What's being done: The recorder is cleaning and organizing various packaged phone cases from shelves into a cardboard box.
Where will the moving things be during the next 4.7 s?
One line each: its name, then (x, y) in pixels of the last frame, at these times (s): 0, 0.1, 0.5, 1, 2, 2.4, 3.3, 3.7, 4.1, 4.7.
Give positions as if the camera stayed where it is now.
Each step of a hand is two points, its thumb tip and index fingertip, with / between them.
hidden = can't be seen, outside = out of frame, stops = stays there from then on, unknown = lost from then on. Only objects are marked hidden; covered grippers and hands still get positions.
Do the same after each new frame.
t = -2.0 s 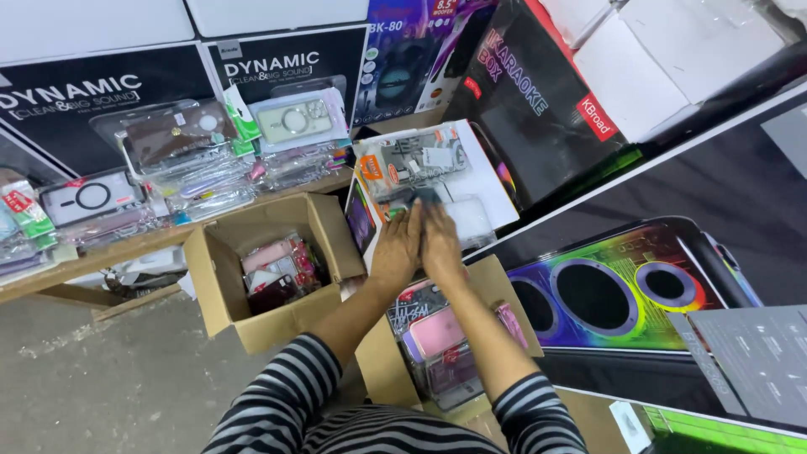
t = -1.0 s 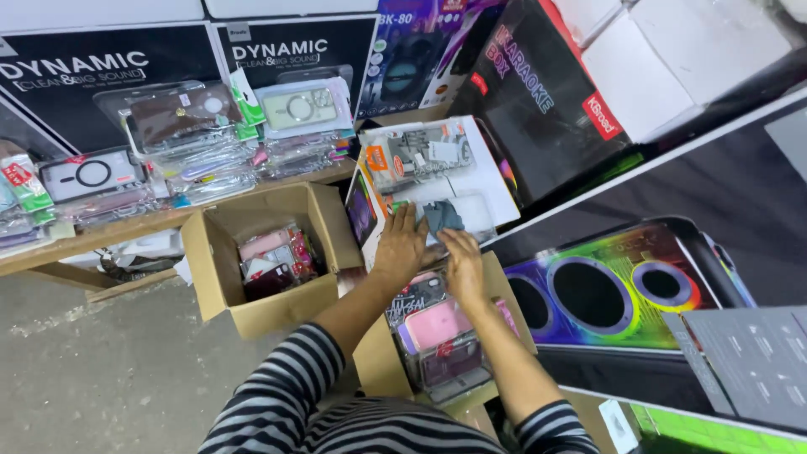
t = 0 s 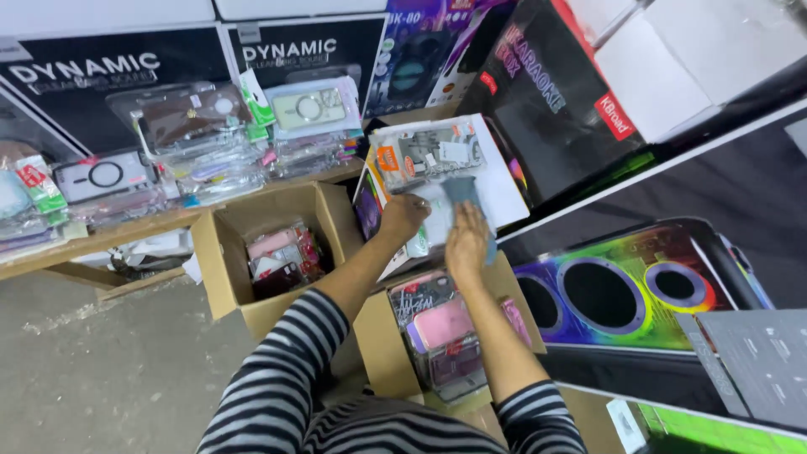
gray-blue cleaning cloth: (464, 195) (439, 200) (488, 194) (496, 188) (496, 188) (496, 188) (496, 188) (496, 188) (498, 167) (523, 149)
clear ring case with green header: (438, 219) (464, 217) (451, 222) (427, 219) (313, 227) (306, 196) (307, 214) hidden hidden hidden
gray patterned case with orange label: (431, 153) (431, 153) (431, 153) (431, 153) (431, 153) (431, 153) (431, 153) (431, 153) (445, 144) (474, 177)
left hand: (426, 212)/(425, 203) (425, 211)/(423, 205) (427, 211)/(428, 204) (395, 200)/(404, 190) (296, 250)/(302, 233) (284, 207)/(283, 203) (298, 185)/(304, 202) (348, 161)/(347, 138) (427, 176)/(424, 127) (452, 213)/(463, 142)
right hand: (456, 230)/(455, 204) (435, 237)/(430, 210) (490, 224)/(478, 207) (468, 217)/(466, 195) (347, 201)/(346, 189) (326, 203)/(324, 197) (327, 217)/(328, 199) (378, 189)/(369, 176) (487, 183)/(496, 169) (523, 178)/(525, 155)

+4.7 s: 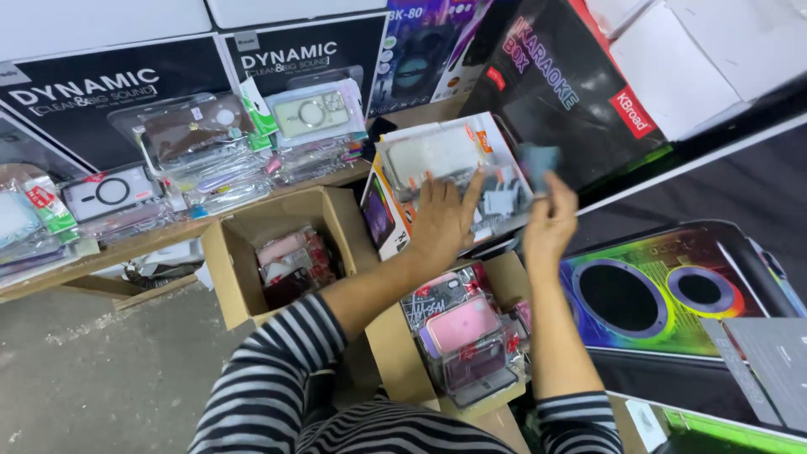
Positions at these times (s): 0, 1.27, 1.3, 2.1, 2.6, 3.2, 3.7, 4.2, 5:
gray-blue cleaning cloth: (540, 170) (526, 215) (533, 212) (487, 201) (492, 222) (514, 208) (514, 208) (514, 208) (508, 187)
gray patterned case with orange label: (489, 202) (492, 235) (497, 232) (458, 237) (461, 235) (408, 244) (328, 225) (318, 231) hidden
left hand: (467, 236)/(478, 167) (481, 256)/(469, 238) (486, 253)/(474, 240) (446, 245)/(439, 229) (440, 246)/(433, 231) (411, 225)/(401, 214) (325, 208)/(324, 201) (321, 203)/(315, 187) (428, 201)/(426, 151)
right hand: (541, 199)/(542, 177) (540, 218)/(533, 205) (549, 216)/(541, 202) (488, 232)/(485, 205) (504, 246)/(490, 232) (414, 273)/(409, 237) (336, 242)/(332, 219) (332, 237)/(330, 219) (492, 198)/(488, 188)

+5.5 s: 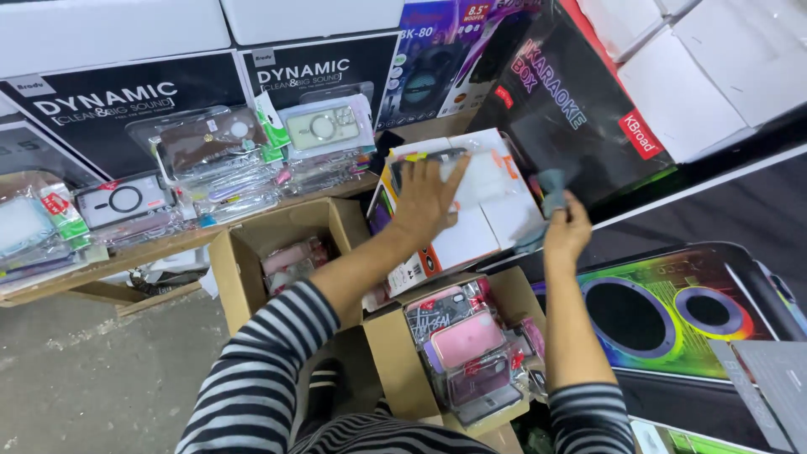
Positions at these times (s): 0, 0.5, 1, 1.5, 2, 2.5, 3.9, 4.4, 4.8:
gray-blue cleaning cloth: (551, 197) (466, 217) (471, 210) (530, 225) (458, 219) (500, 194) (515, 206) stops
clear case with orange label: (477, 178) (485, 214) (472, 232) (482, 234) (453, 244) (467, 239) (331, 236) hidden hidden
black case with yellow tag: (419, 165) (419, 165) (419, 165) (419, 165) (419, 165) (419, 165) (419, 165) (419, 165) (438, 173)
left hand: (453, 210)/(467, 152) (465, 265)/(458, 205) (464, 270)/(464, 214) (467, 265)/(466, 236) (417, 201)/(451, 227) (448, 252)/(441, 229) (325, 217)/(323, 224) (328, 220)/(334, 217) (429, 206)/(422, 161)
right hand: (557, 211)/(559, 196) (467, 240)/(461, 233) (480, 228)/(467, 211) (533, 248)/(523, 231) (471, 255)/(458, 240) (507, 221)/(498, 203) (337, 233)/(337, 233) (354, 243)/(352, 235) (486, 203)/(480, 192)

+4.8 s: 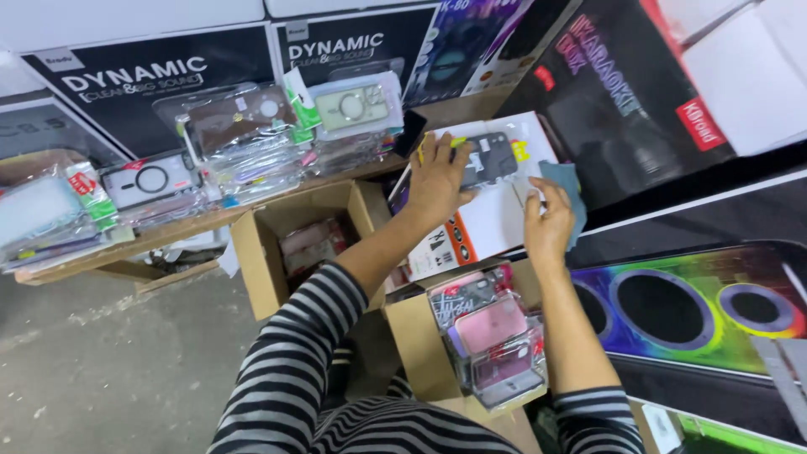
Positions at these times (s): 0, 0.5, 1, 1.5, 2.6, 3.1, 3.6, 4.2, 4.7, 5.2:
gray-blue cleaning cloth: (566, 192) (585, 179) (505, 199) (522, 183) (471, 202) (547, 179) (552, 196) stops
black case with yellow tag: (483, 159) (517, 178) (503, 218) (505, 220) (508, 214) (491, 224) (453, 216) (353, 225) (345, 221) hidden
left hand: (471, 193)/(467, 146) (492, 214)/(506, 145) (496, 255)/(490, 192) (499, 256)/(498, 200) (477, 205)/(469, 220) (477, 231)/(460, 221) (418, 254)/(440, 236) (349, 221)/(343, 218) (353, 201)/(353, 210) (428, 171)/(428, 150)
right hand: (534, 192)/(528, 180) (595, 189)/(596, 176) (510, 219)/(505, 202) (525, 216)/(517, 193) (479, 247)/(469, 226) (550, 208)/(542, 196) (506, 202)/(503, 180) (365, 220)/(363, 218) (370, 221)/(369, 215) (439, 193)/(430, 180)

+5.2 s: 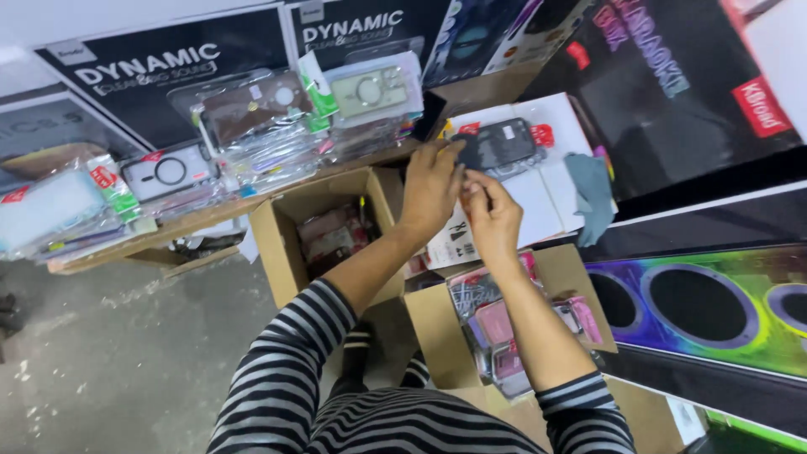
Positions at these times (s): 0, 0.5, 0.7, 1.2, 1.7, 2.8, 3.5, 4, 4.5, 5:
gray-blue cleaning cloth: (591, 195) (594, 169) (627, 172) (537, 194) (542, 188) (499, 200) (580, 165) (584, 193) stops
plain black case with red tag: (498, 145) (517, 144) (555, 180) (544, 210) (535, 217) (522, 202) (518, 206) (398, 219) (336, 218) (342, 221)
left hand: (463, 167)/(465, 144) (496, 169)/(509, 107) (527, 217)/(547, 149) (531, 250)/(535, 188) (530, 248)/(538, 197) (487, 212)/(485, 206) (480, 229)/(494, 211) (350, 242)/(343, 211) (302, 235)/(290, 219) (341, 201)/(334, 181)
right hand: (474, 190)/(465, 176) (583, 190)/(587, 171) (629, 187)/(631, 173) (541, 221)/(529, 203) (548, 212)/(535, 191) (514, 233)/(505, 206) (600, 181)/(577, 180) (445, 217)/(440, 194) (374, 219)/(366, 200) (391, 207)/(383, 187)

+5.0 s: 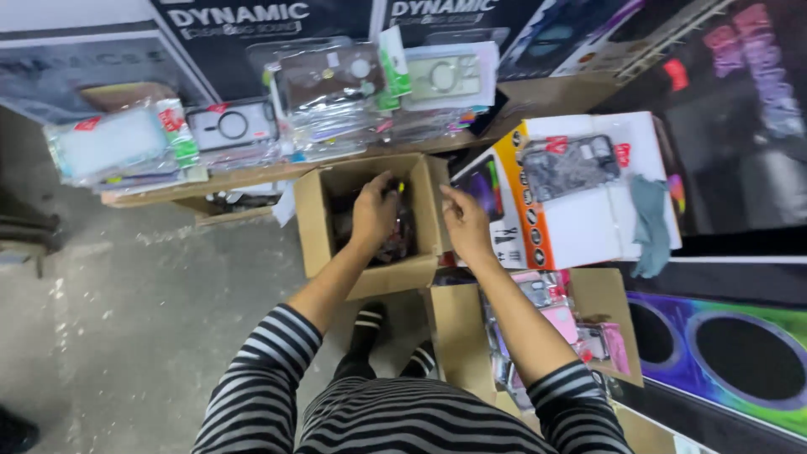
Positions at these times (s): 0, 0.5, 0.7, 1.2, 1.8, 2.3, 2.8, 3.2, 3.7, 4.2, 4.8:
gray-blue cleaning cloth: (651, 223) (651, 223) (649, 202) (617, 207) (576, 214) (634, 206) (711, 245) (573, 214) (632, 198) (661, 208) (662, 223)
plain black case with red tag: (388, 214) (370, 213) (370, 213) (370, 213) (370, 213) (370, 213) (370, 213) (370, 213) (370, 213) (370, 213) hidden
dark patterned case with red tag: (569, 166) (575, 171) (581, 173) (612, 225) (609, 229) (592, 230) (636, 231) (593, 220) (578, 222) (576, 218) (450, 199)
left hand: (395, 194)/(391, 174) (548, 209)/(556, 155) (553, 206)/(570, 147) (572, 252)/(595, 199) (569, 266)/(588, 201) (571, 267)/(576, 232) (621, 252)/(602, 240) (554, 213)/(537, 207) (549, 219)/(533, 210) (536, 235)/(540, 216) (398, 202)/(390, 191)
right hand: (446, 210)/(441, 188) (612, 200)/(615, 181) (634, 221)/(643, 204) (566, 251)/(555, 234) (575, 248)/(563, 228) (633, 231)/(632, 209) (706, 271)/(703, 256) (557, 252)/(559, 216) (631, 230)/(629, 202) (674, 219)/(658, 214) (505, 197)/(519, 171)

